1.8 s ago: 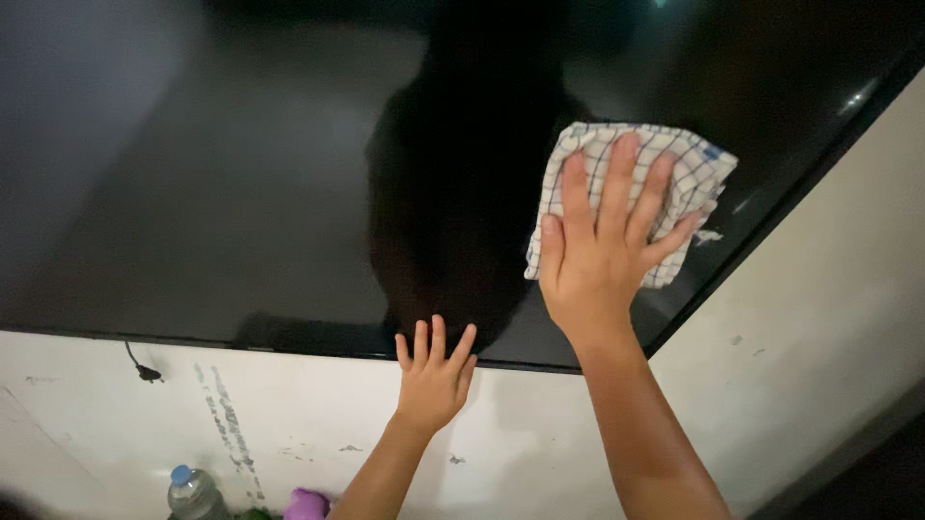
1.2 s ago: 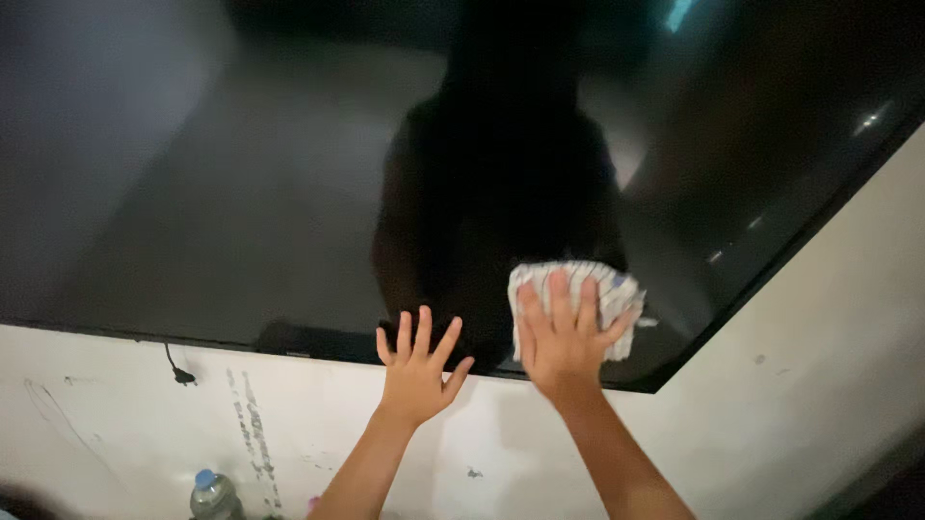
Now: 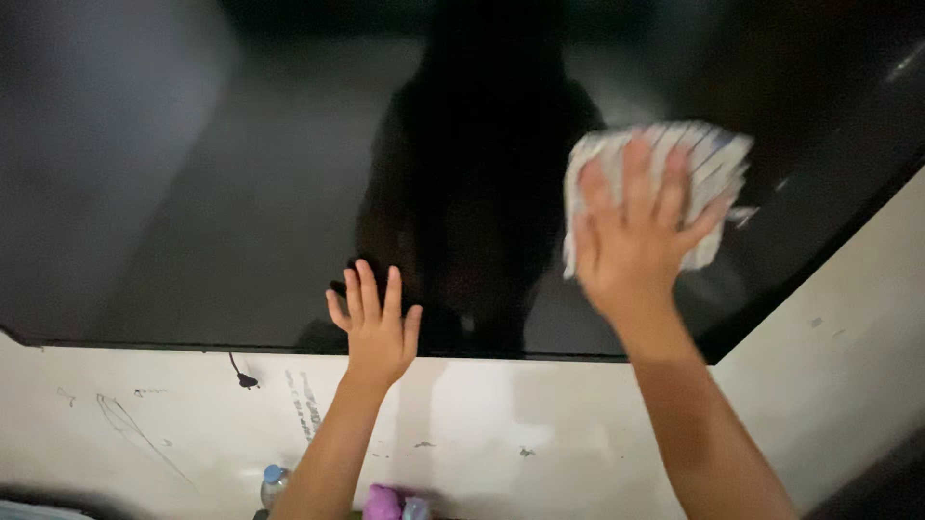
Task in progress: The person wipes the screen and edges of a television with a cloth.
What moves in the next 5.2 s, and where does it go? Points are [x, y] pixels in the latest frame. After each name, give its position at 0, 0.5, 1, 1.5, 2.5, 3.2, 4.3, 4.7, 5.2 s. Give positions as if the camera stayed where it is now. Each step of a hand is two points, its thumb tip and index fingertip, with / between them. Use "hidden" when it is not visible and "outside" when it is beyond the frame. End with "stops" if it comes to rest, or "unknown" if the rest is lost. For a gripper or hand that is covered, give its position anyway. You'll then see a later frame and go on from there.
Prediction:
white checkered cloth: [653, 195] [551, 264] [648, 236] [511, 274] [495, 230] [610, 245] [497, 332] [512, 342] [583, 343]
left hand: [416, 307]/[392, 270] [409, 303]/[381, 265] [417, 304]/[401, 266] [419, 301]/[401, 261] [419, 296]/[402, 255] [426, 298]/[413, 257] [429, 301]/[416, 261] [394, 341]/[362, 305] [389, 370]/[414, 346]
right hand: [583, 220]/[591, 167] [500, 284]/[493, 247] [585, 251]/[599, 208] [471, 283]/[467, 249] [449, 245]/[442, 206] [558, 245]/[590, 206] [457, 338]/[460, 321] [483, 362]/[483, 347] [574, 347]/[619, 345]

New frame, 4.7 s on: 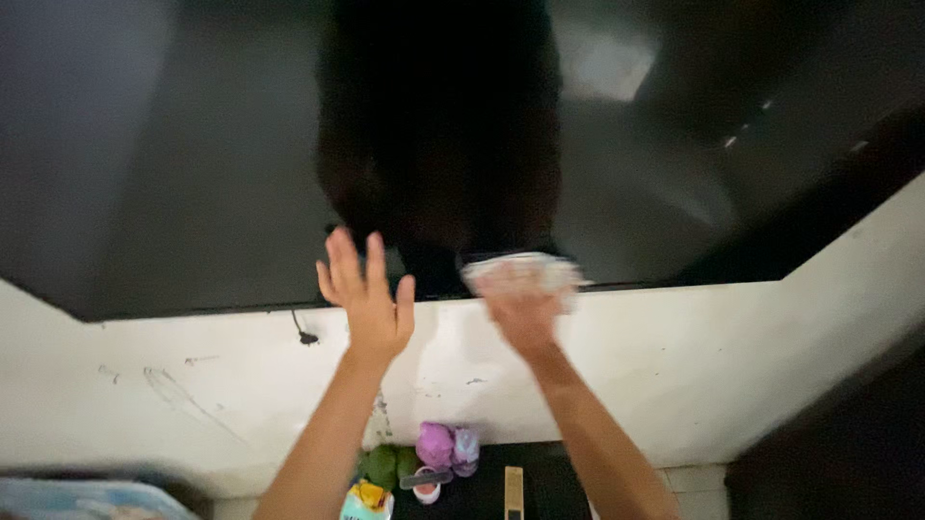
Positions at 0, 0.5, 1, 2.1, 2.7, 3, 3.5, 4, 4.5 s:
white checkered cloth: [523, 277] [598, 277] [539, 291] [555, 300] [575, 307] [610, 321] [659, 318] [671, 323] [684, 323]
left hand: [405, 277]/[370, 238] [400, 306]/[423, 283] [395, 301]/[435, 284] [407, 305]/[438, 293] [475, 331]/[485, 316] [525, 345]/[534, 323] [515, 317]/[512, 272] [506, 290]/[485, 234] [503, 291]/[486, 237]
right hand: [494, 298]/[493, 283] [589, 280]/[636, 277] [539, 290]/[577, 294] [561, 293]/[558, 283] [588, 300]/[583, 299] [623, 316]/[620, 317] [668, 310]/[668, 295] [638, 319]/[668, 298] [663, 297]/[668, 266]

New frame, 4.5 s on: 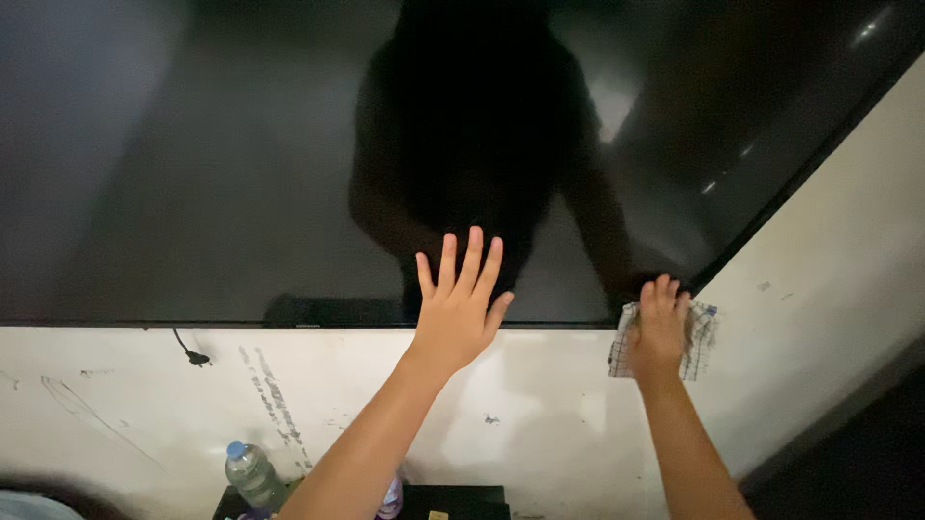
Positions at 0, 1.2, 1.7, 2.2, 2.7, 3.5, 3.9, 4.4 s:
white checkered cloth: [662, 338] [710, 224] [726, 207] [773, 142] [609, 257] [631, 223] [830, 71] [619, 196]
left hand: [508, 295]/[498, 243] [503, 298]/[493, 249] [507, 294]/[498, 245] [508, 296]/[502, 244] [505, 296]/[499, 248] [482, 295]/[480, 254] [496, 307]/[499, 266] [500, 306]/[506, 264]
right hand: [643, 314]/[648, 285] [785, 125]/[789, 161] [695, 207]/[731, 184] [676, 206]/[713, 146] [562, 293]/[550, 259] [586, 265]/[570, 225] [740, 142]/[762, 59] [570, 244]/[559, 195]

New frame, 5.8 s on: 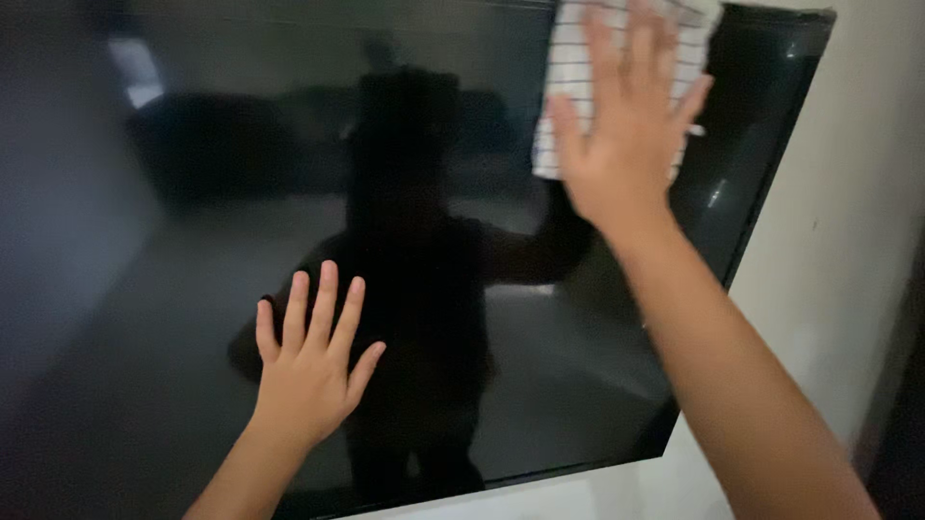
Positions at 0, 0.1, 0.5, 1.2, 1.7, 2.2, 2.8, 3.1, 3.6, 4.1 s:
white checkered cloth: [624, 84] [675, 83] [765, 91] [461, 51] [603, 85] [576, 86] [417, 60] [306, 52] [194, 94] [351, 140]
left hand: [379, 350]/[358, 286] [379, 352]/[358, 287] [373, 354]/[355, 290] [299, 311]/[263, 248] [271, 307]/[234, 239] [165, 245]/[81, 172] [118, 226]/[14, 166] [163, 246]/[87, 187] [196, 269]/[116, 205] [331, 291]/[273, 226]
right hand: [555, 110]/[594, 25] [613, 101]/[662, 24] [714, 87]/[781, 35] [391, 67]/outside [548, 92]/[586, 8] [529, 78]/[579, 14] [340, 54]/outside [218, 51]/outside [113, 130]/[78, 27] [295, 170]/[289, 93]

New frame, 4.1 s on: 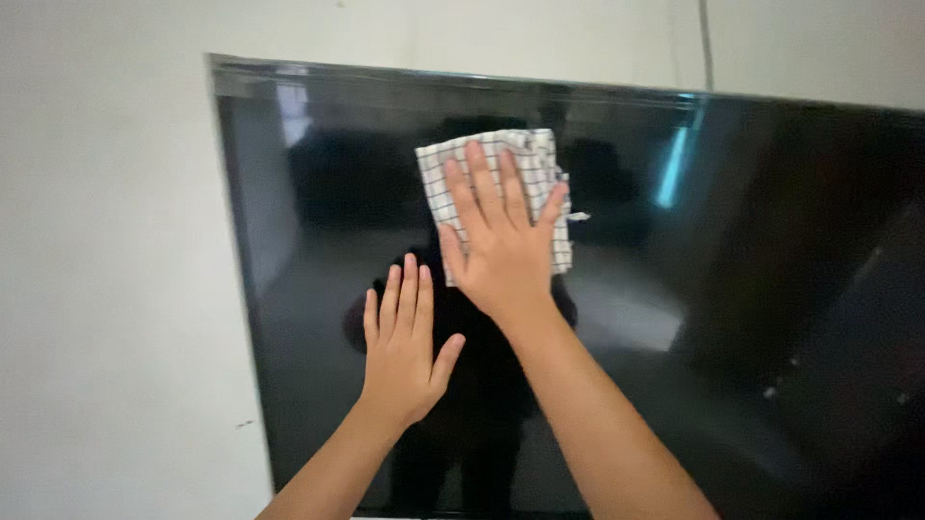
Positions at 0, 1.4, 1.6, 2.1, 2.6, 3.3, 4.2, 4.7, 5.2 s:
white checkered cloth: [496, 202] [728, 291] [697, 211] [910, 315] [879, 190] [725, 388] [765, 400] [672, 233] [665, 404]
left hand: [459, 333]/[420, 271] [454, 343]/[415, 290] [452, 342]/[411, 288] [425, 347]/[383, 296] [415, 337]/[374, 288] [464, 358]/[426, 299] [446, 374]/[429, 321] [436, 376]/[422, 325] [426, 378]/[408, 329]
right hand: [446, 225]/[453, 165] [668, 297]/[695, 241] [642, 231]/[664, 169] [857, 300]/outside [810, 208]/[868, 144] [675, 396]/[704, 347] [716, 407]/[739, 355] [622, 252]/[638, 194] [619, 409]/[638, 362]

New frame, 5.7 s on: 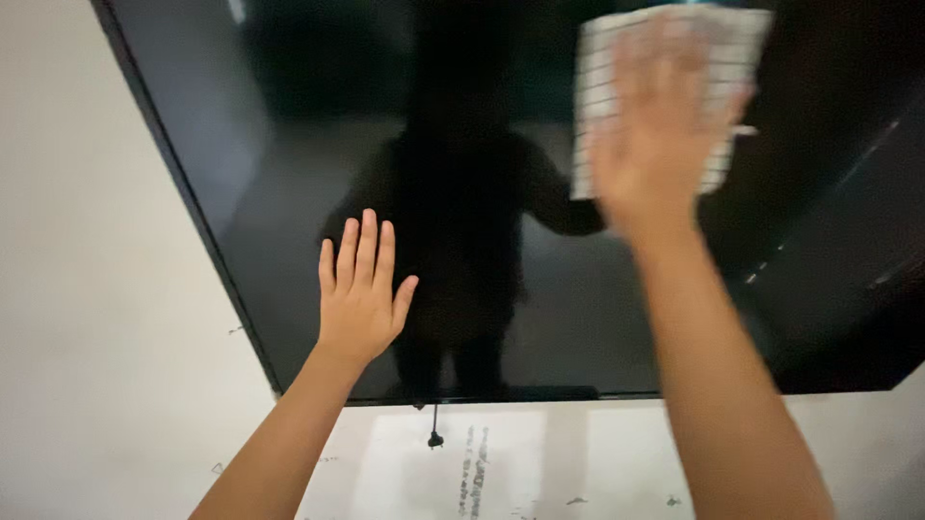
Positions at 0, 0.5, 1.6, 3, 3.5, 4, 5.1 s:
white checkered cloth: [666, 100] [591, 288] [476, 276] [538, 259] [419, 335] [550, 346] [541, 384]
left hand: [411, 278]/[386, 225] [408, 286]/[381, 236] [388, 295]/[360, 251] [357, 347]/[347, 275] [358, 359]/[346, 282] [361, 355]/[339, 288] [476, 408]/[459, 356]
right hand: [605, 128]/[627, 54] [548, 302]/[555, 260] [439, 304]/[420, 267] [487, 269]/[510, 228] [382, 349]/[372, 319] [504, 346]/[531, 319] [501, 394]/[516, 365]

